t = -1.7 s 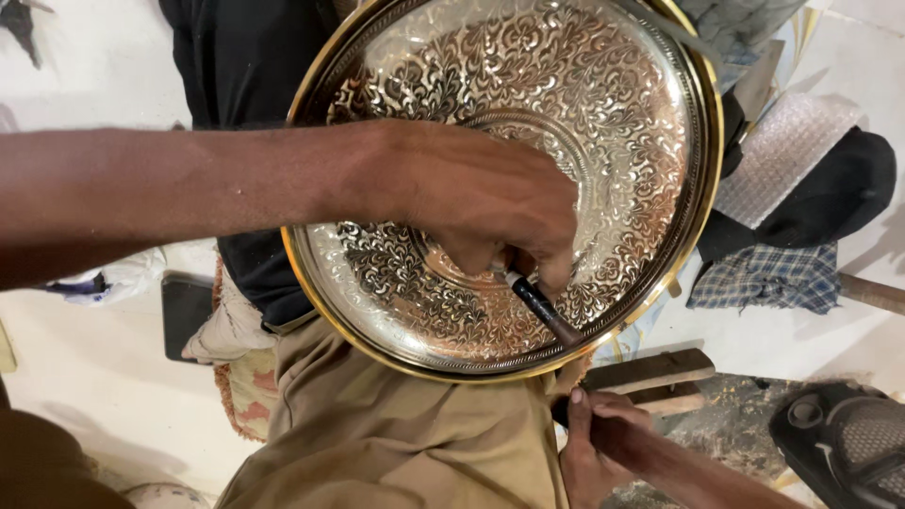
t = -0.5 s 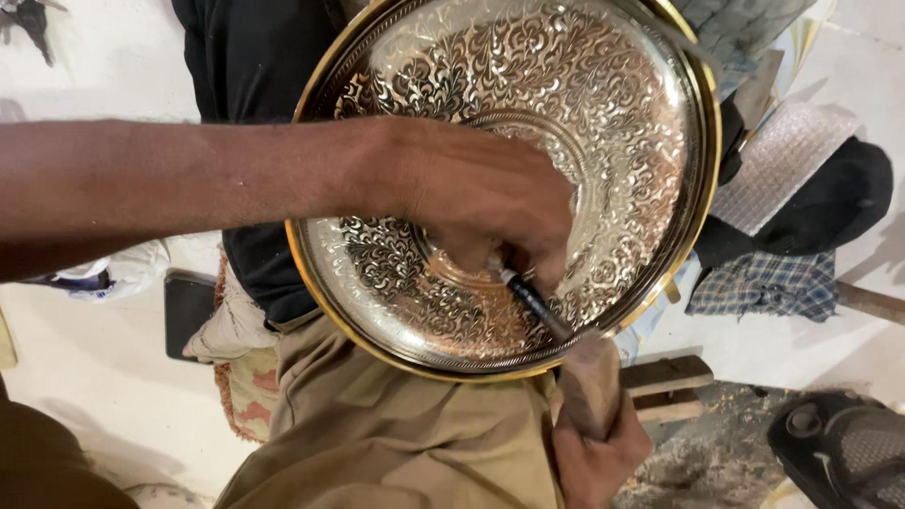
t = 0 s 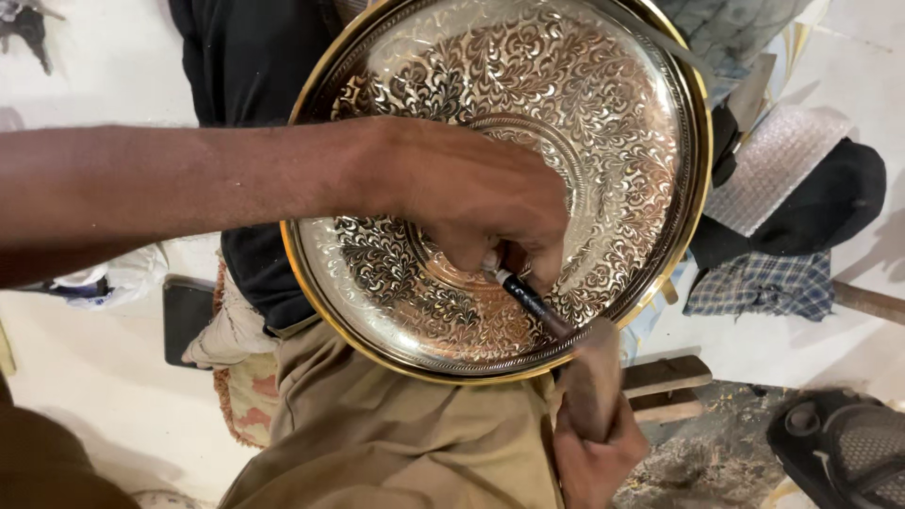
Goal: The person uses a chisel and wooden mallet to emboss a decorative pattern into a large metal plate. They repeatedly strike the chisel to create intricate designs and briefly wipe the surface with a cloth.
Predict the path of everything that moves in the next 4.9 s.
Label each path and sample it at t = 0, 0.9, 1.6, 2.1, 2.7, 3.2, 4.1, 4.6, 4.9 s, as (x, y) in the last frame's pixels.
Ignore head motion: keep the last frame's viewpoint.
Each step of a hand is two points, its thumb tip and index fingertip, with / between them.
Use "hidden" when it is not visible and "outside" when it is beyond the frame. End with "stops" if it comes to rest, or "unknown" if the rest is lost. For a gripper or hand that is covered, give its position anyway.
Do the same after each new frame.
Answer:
round engraved metal plate: (496, 173) (496, 173) (496, 173) (496, 173) (474, 182) (472, 187) (462, 184) (450, 178) (445, 175)
dark metal chisel: (526, 297) (522, 293) (515, 296) (509, 296) (469, 193) (426, 196) (483, 188) (537, 204) (527, 216)
wooden stick mallet: (594, 379) (629, 411) (665, 463) (638, 460) (799, 300) (857, 213) (820, 231) (709, 257) (654, 258)
left hand: (492, 259)/(489, 266) (485, 260)/(489, 267) (477, 253)/(473, 263) (472, 256)/(468, 262) (462, 235)/(488, 166) (455, 241)/(441, 177) (483, 233)/(497, 166) (480, 207)/(560, 182) (469, 223)/(531, 191)
right hand: (575, 401)/(590, 395) (564, 400)/(585, 399) (564, 400)/(581, 395) (581, 396)/(596, 404) (652, 298)/(670, 279) (687, 231)/(740, 216) (646, 242)/(674, 217) (621, 297)/(625, 277) (595, 333)/(614, 320)

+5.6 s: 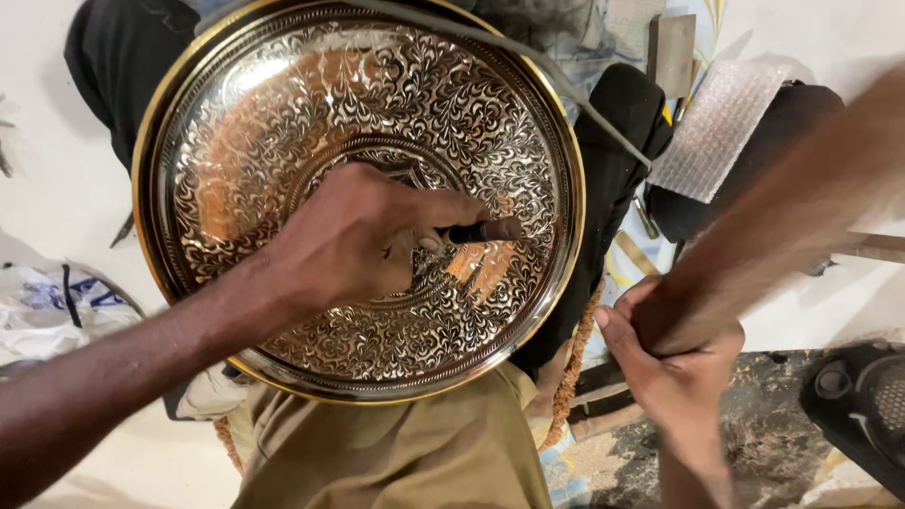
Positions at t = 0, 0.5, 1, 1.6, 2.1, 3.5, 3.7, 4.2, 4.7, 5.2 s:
dark metal chisel: (470, 233) (472, 241) (471, 238) (469, 245) (469, 247) (459, 246) (460, 250) (455, 248) (457, 254) (451, 255)
wooden stick mallet: (771, 226) (603, 273) (740, 228) (583, 276) (762, 272) (582, 257) (710, 260) (771, 252) (761, 301) (711, 244)
left hand: (398, 230)/(469, 214) (407, 233)/(478, 228) (398, 229)/(471, 221) (405, 230)/(472, 230) (394, 232)/(465, 226) (394, 238)/(459, 228) (392, 236)/(459, 230) (390, 237)/(458, 226) (389, 245)/(463, 237) (382, 240)/(452, 233)
right hand: (612, 316)/(623, 311) (595, 334)/(619, 309) (614, 311)/(630, 306) (615, 331)/(631, 310) (617, 309)/(630, 313) (613, 317)/(620, 310) (605, 323)/(615, 312) (605, 305)/(610, 312) stops

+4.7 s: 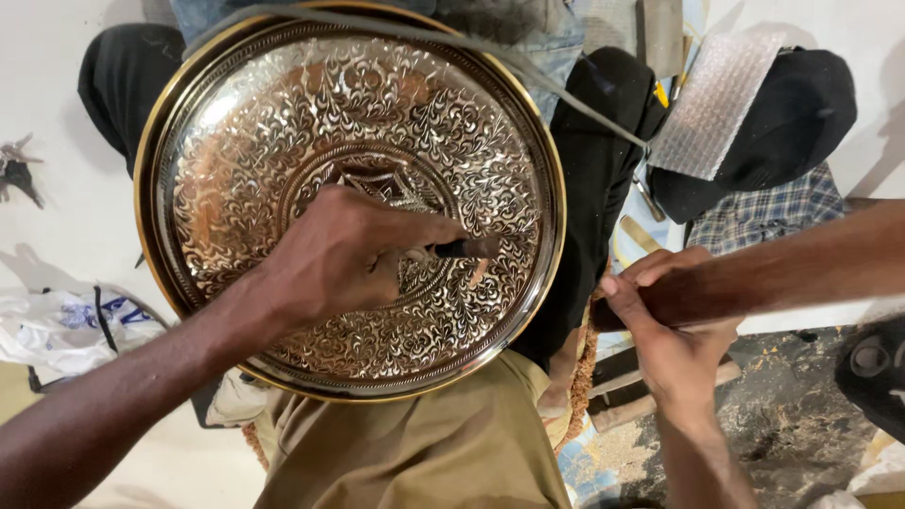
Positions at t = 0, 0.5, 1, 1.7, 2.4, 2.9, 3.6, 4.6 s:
round engraved metal plate: (349, 201) (349, 201) (349, 201) (349, 201) (349, 201) (349, 201) (349, 201) (367, 210)
dark metal chisel: (454, 249) (449, 250) (455, 256) (449, 257) (447, 259) (444, 262) (442, 263) (289, 219)
wooden stick mallet: (764, 276) (710, 222) (760, 280) (562, 276) (721, 272) (673, 268) (711, 294) (726, 84)
left hand: (388, 244)/(458, 232) (381, 240)/(448, 229) (392, 243)/(457, 240) (389, 245)/(456, 236) (379, 252)/(444, 241) (380, 246)/(442, 241) (372, 248)/(440, 242) (334, 244)/(285, 181)
right hand: (613, 289)/(629, 287) (609, 292)/(616, 283) (608, 293)/(617, 312) (596, 302)/(611, 293) (620, 305)/(636, 300) (611, 307)/(628, 299) (616, 320)/(618, 320) (595, 186)/(609, 186)

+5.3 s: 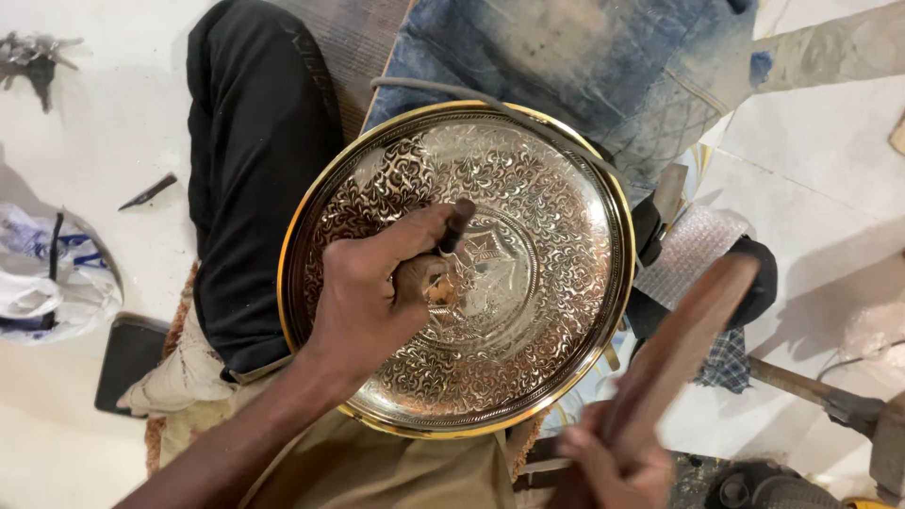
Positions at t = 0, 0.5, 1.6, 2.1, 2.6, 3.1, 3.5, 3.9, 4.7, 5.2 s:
dark metal chisel: (451, 233) (455, 245) (445, 249) (439, 257) (431, 270) (438, 263) (440, 254) (443, 257) stops
wooden stick mallet: (676, 356) (584, 238) (451, 175) (443, 204) (410, 211) (439, 197) (430, 130) (430, 147) (431, 150) (431, 140)
left hand: (419, 260)/(449, 205) (410, 277)/(456, 214) (405, 279)/(437, 219) (405, 281)/(438, 230) (403, 282)/(432, 244) (407, 300)/(433, 236) (403, 293)/(425, 232) (413, 302)/(436, 237) (407, 303)/(434, 244) (407, 305)/(428, 239)
right hand: (577, 430)/(599, 403) (584, 350)/(605, 325) (610, 286)/(621, 246) (589, 296)/(603, 251) (582, 294)/(599, 245) (591, 290)/(606, 245) (593, 286)/(598, 236) (572, 291)/(589, 246) (574, 294)/(583, 246) (565, 291)/(583, 239)

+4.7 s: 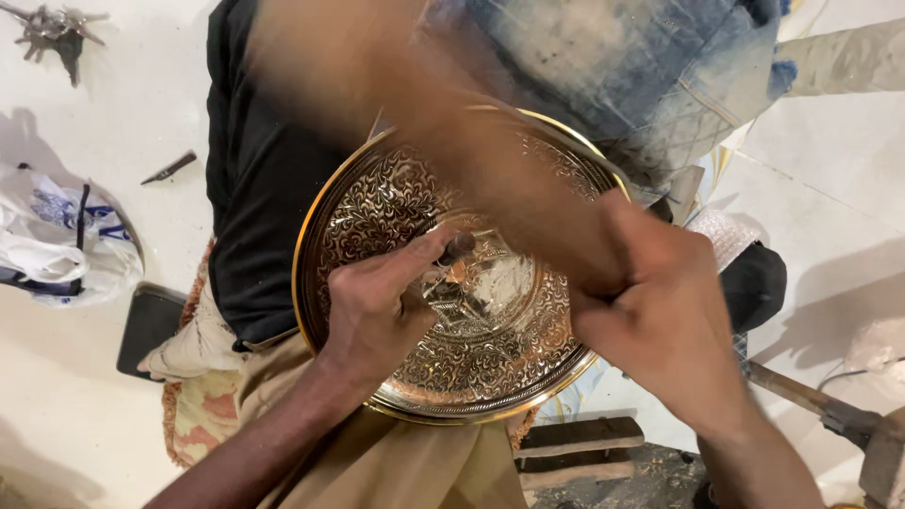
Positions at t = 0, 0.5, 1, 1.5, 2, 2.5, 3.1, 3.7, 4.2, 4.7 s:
dark metal chisel: (450, 253) (447, 252) (448, 255) (447, 257) (449, 262) (453, 267) (490, 258) (493, 276) (490, 278) (491, 284)
wooden stick mallet: (445, 141) (446, 132) (498, 134) (467, 127) (434, 152) (463, 147) (624, 274) (646, 258) (662, 256) (646, 264)
left hand: (415, 288)/(444, 233) (415, 290)/(438, 228) (408, 288)/(437, 234) (405, 294)/(435, 235) (406, 299)/(430, 244) (405, 304)/(437, 252) (444, 280)/(496, 234) (430, 283)/(498, 259) (429, 281)/(491, 261) (425, 284)/(487, 269)
right hand: (579, 293)/(591, 246) (570, 289)/(592, 239) (564, 294)/(593, 259) (571, 306)/(587, 253) (571, 315)/(590, 266) (561, 312)/(576, 274) (527, 405)/(543, 351) (560, 372)/(595, 363) (579, 370)/(615, 370) (580, 372)/(601, 376)

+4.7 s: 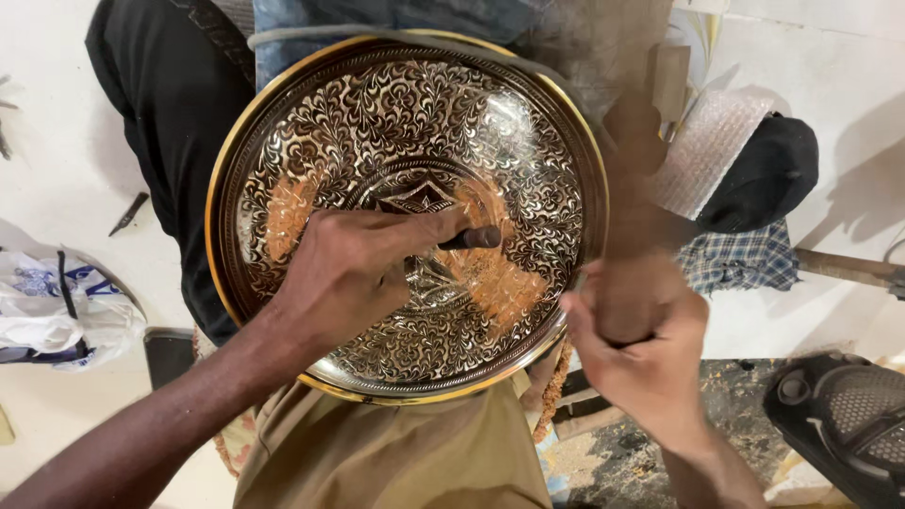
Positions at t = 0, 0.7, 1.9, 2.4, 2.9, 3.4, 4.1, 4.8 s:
dark metal chisel: (462, 239) (456, 238) (447, 240) (450, 245) (437, 261) (69, 118) (4, 132) (454, 194)
wooden stick mallet: (626, 170) (533, 150) (458, 156) (472, 147) (524, 151) (720, 282) (798, 133) (679, 244)
left hand: (394, 258)/(452, 224) (393, 275)/(455, 214) (391, 276)/(442, 220) (390, 280)/(444, 226) (389, 265)/(435, 236) (143, 120)/(97, 95) (75, 144)/(33, 121) (411, 209)/(455, 192)
right hand: (583, 307)/(603, 306) (571, 309)/(592, 284) (563, 301)/(582, 257) (569, 299)/(581, 250) (580, 307)/(599, 273) (567, 344)/(589, 330) (598, 248)/(629, 226) (569, 330)/(596, 313)

